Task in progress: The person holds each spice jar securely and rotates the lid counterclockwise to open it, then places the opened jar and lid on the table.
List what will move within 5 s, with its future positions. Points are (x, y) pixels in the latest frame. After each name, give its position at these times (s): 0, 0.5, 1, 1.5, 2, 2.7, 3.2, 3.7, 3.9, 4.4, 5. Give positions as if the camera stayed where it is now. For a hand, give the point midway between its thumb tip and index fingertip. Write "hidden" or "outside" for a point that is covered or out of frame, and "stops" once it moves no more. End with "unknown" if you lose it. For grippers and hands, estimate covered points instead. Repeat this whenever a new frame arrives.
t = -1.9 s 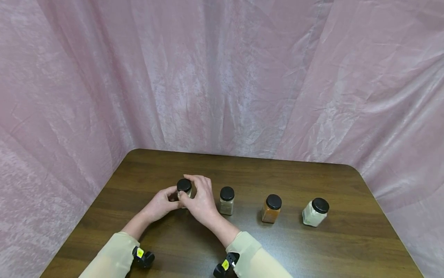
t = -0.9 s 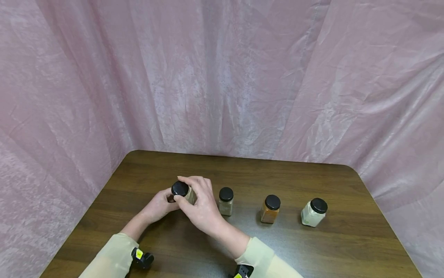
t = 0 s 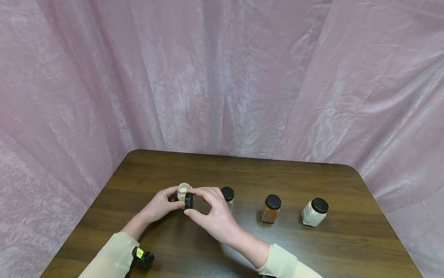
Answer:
black jar lid with white liner: (189, 201) (194, 217) (192, 232) (189, 233) (184, 233) stops
left hand: (186, 195) (187, 196) (186, 197) (187, 197) (186, 197) (187, 196) (186, 195) (186, 195) (185, 192) (176, 181) (179, 179)
right hand: (185, 200) (188, 217) (189, 233) (186, 232) (182, 232) (182, 231) (183, 233) (182, 232) (182, 231) (186, 224) (206, 211)

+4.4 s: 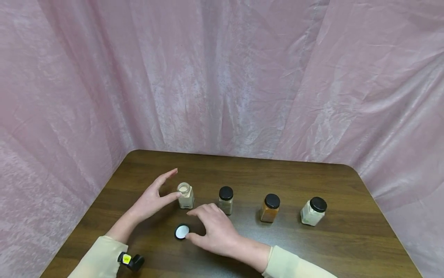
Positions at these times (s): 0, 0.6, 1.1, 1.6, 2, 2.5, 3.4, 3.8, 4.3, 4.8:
left hand: (176, 181) (179, 179) (199, 191) (216, 196) (218, 196) (221, 197) (224, 197) stops
right hand: (186, 224) (205, 210) (225, 196) (229, 192) (227, 193) (226, 194) (222, 192) stops

